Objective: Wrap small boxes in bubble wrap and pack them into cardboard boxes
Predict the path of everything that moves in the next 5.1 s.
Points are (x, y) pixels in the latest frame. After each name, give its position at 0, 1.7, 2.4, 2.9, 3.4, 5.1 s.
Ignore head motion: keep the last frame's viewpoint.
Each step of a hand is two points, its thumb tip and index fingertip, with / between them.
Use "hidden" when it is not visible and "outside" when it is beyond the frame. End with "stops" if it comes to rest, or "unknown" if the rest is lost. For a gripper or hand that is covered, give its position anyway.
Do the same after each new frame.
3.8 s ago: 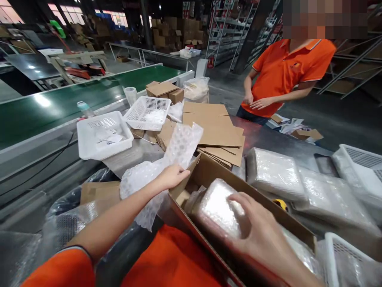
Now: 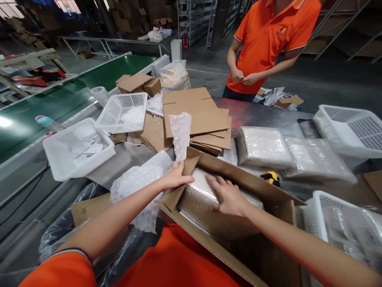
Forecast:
long cardboard box: (230, 219) (224, 220) (230, 228) (227, 228) (224, 229) hidden
bubble-wrapped small box: (215, 203) (220, 208) (220, 208) (223, 217) (228, 226) (229, 208)
left hand: (195, 180)/(182, 161) (199, 177)/(187, 168) (193, 181)/(186, 160) unknown
right hand: (213, 213)/(205, 177) (251, 203)/(267, 197) (280, 224)/(314, 204) (196, 209)/(183, 179) (209, 227)/(200, 204) (221, 202)/(207, 182)

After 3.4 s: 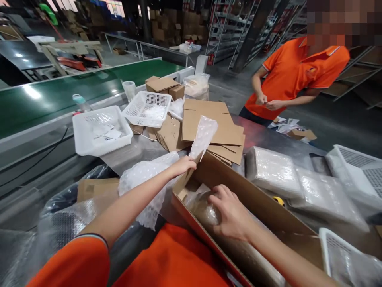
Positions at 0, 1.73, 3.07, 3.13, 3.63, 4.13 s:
long cardboard box: (245, 227) hidden (254, 224) (258, 226) (243, 220) (243, 220)
bubble-wrapped small box: (233, 235) (235, 219) (235, 221) (236, 220) (249, 220) hidden
air cushion sheet: (203, 137) (203, 137) (203, 137) (203, 137) (196, 106) (238, 209)
right hand: (216, 230)/(210, 207) (227, 212)/(217, 189) (236, 220)/(224, 195) (235, 219)/(224, 195) (264, 162)/(252, 142) (248, 190)/(250, 170)

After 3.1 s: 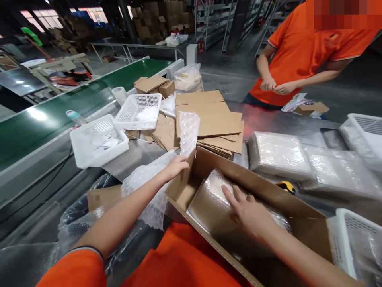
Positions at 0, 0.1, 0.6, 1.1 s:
long cardboard box: (245, 219) (248, 221) (233, 217) (233, 217)
air cushion sheet: (189, 132) (189, 132) (171, 101) (237, 202)
left hand: (190, 165)/(190, 168) (191, 164)/(191, 166) (147, 132)/(146, 127) (185, 159)/(186, 149)
right hand: (239, 212)/(224, 188) (238, 212)/(223, 188) (245, 152)/(238, 130) (240, 182)/(244, 159)

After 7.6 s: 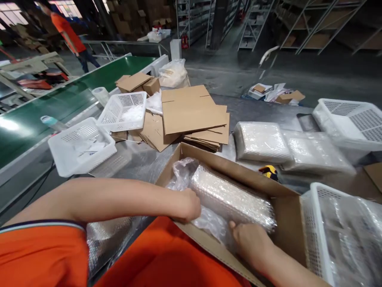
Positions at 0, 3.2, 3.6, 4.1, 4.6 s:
long cardboard box: (233, 211) (215, 198) (218, 195) (215, 199) (212, 203)
air cushion sheet: (203, 215) (214, 218) stops
left hand: (188, 214)/(197, 213) (244, 249)/(277, 228) (251, 240)/(267, 232) (245, 247)/(259, 245) (234, 176)/(237, 169)
right hand: (245, 234)/(233, 228) (277, 210)/(276, 201) (229, 154)/(226, 156) (214, 173)/(212, 166) (212, 177)/(211, 173)

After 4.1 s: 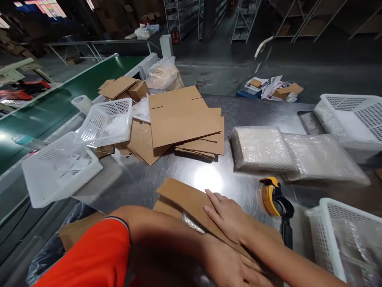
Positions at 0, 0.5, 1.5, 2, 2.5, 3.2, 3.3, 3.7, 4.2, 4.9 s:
long cardboard box: (209, 231) (205, 244) (207, 253) (208, 260) (211, 243) (204, 269) (209, 271) (206, 261) (204, 249) (204, 245)
left hand: outside (229, 212)/(232, 198) (215, 219)/(214, 192) (204, 266)/(223, 222) (208, 234)/(222, 221) (208, 271)/(225, 224) outside/(222, 227) outside/(216, 245) (205, 263)/(213, 237) outside/(222, 218)
right hand: (205, 203)/(205, 189) (203, 206)/(203, 198) (238, 217)/(239, 210) (219, 239)/(226, 213) (226, 227)/(225, 213) (235, 247)/(231, 230) outside/(235, 254) outside/(232, 271) outside/(236, 250) (234, 252)/(236, 233)

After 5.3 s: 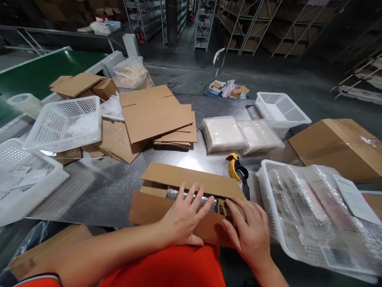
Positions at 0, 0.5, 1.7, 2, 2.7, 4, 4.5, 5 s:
long cardboard box: (188, 206) (190, 211) hidden hidden (201, 207) (196, 203) (160, 188) (155, 181)
bubble-wrapped small box: hidden hidden hidden hidden (205, 192) (205, 190) (203, 187) (190, 191)
left hand: (206, 246)/(212, 198) (207, 248)/(228, 220) unknown
right hand: (224, 216)/(224, 201) (232, 255)/(223, 228) unknown

